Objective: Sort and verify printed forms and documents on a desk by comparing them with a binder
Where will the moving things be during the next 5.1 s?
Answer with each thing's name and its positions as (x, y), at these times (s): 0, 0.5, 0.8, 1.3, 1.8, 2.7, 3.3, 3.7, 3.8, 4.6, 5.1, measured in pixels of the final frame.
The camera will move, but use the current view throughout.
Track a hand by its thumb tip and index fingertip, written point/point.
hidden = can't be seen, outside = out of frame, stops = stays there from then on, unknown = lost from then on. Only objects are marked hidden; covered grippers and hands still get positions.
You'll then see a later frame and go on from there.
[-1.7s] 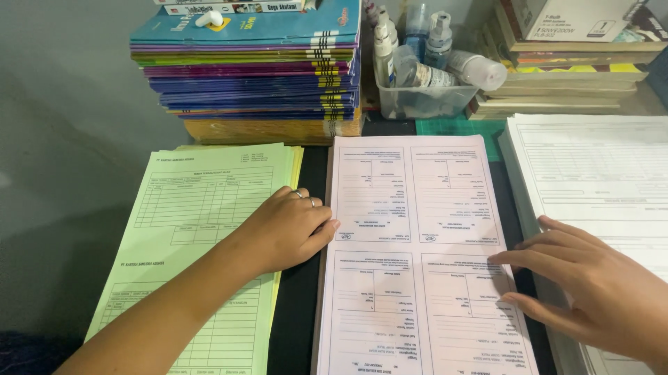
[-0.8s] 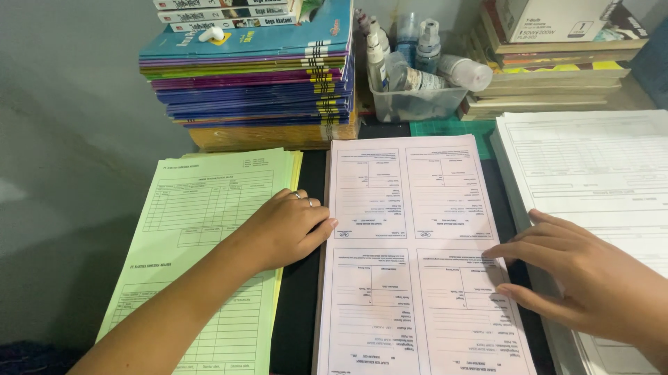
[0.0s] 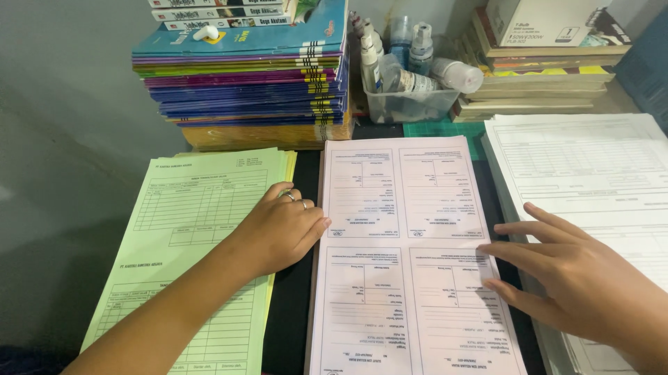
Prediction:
white form with dense grid: hidden hidden hidden hidden outside outside outside outside outside outside (623, 249)
left hand: (327, 222)/(309, 233) (336, 240)/(302, 242) (337, 340)/(359, 255) (335, 318)/(367, 256) (462, 276)/(471, 188) outside outside outside outside (632, 197)/(648, 218) (531, 259)/(578, 177)
right hand: (490, 292)/(480, 250) (499, 300)/(483, 247) (515, 364)/(479, 293) outside/(521, 291) outside outside outside outside outside outside outside

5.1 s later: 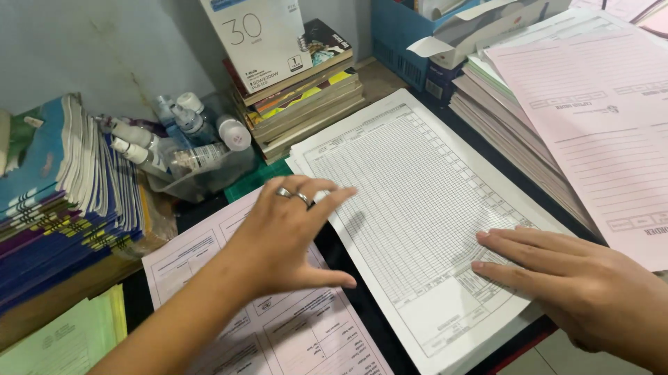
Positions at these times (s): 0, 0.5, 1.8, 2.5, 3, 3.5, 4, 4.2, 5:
white form with dense grid: (423, 224) (425, 220) (393, 225) stops
pink Captain Order sheet: (605, 130) (605, 130) (605, 130) outside (525, 211) (244, 318) (201, 353) (228, 347) (236, 349)
left hand: (353, 283)/(352, 190) (327, 236)/(336, 126) (312, 236)/(358, 145) (567, 240)/(554, 212) (448, 185)/(461, 173) (175, 329)/(189, 297) (135, 350)/(47, 293) (154, 353)/(108, 284) (166, 339)/(121, 349)
right hand: (527, 288)/(478, 265) (512, 345)/(495, 201) (557, 332)/(549, 241) outside outside/(512, 304) (382, 292)/(370, 236) (278, 266)/(269, 247) (286, 267)/(280, 251) (289, 260)/(281, 245)

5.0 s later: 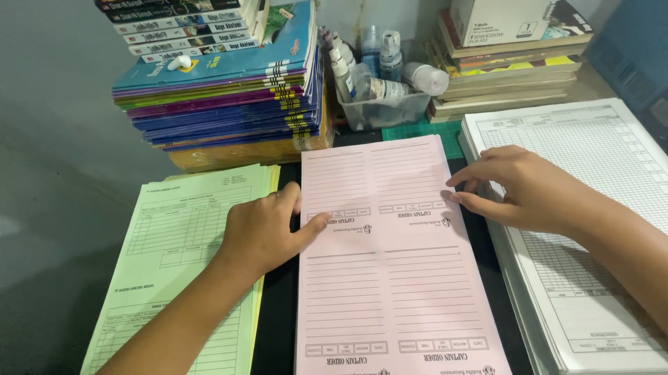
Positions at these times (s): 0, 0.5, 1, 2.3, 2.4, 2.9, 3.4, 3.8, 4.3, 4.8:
left hand: (326, 218)/(291, 210) (328, 224)/(290, 240) (330, 223)/(294, 238) (330, 215)/(309, 166) (330, 215)/(308, 164) (328, 212)/(308, 165) (330, 214)/(310, 165) (331, 217)/(311, 166) (333, 217)/(315, 168) (338, 223)/(320, 174)
right hand: (456, 203)/(446, 189) (458, 205)/(442, 178) (455, 207)/(441, 181) (454, 199)/(439, 168) (454, 199)/(440, 168) (455, 200)/(439, 172) (454, 200)/(440, 176) stops

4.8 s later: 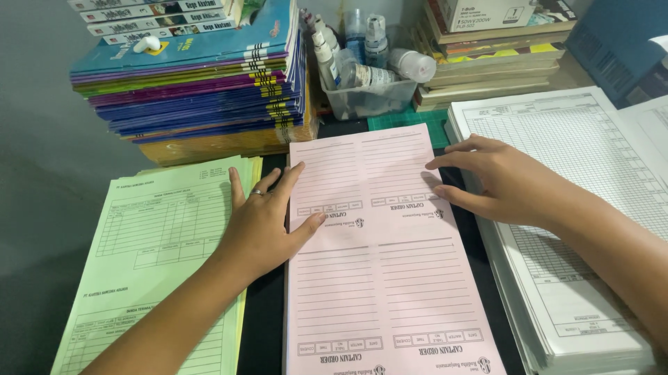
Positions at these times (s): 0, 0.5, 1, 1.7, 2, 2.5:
white form with itemized table: (647, 130) (647, 130) outside outside (601, 229) (632, 220)
left hand: (324, 218)/(304, 167) (323, 220)/(315, 181) (333, 222)/(336, 158) (462, 188)/(507, 146) (486, 215)/(528, 214) (518, 223)/(558, 226)
right hand: (441, 194)/(427, 168) (519, 228)/(507, 166) outside outside outside/(658, 264) outside

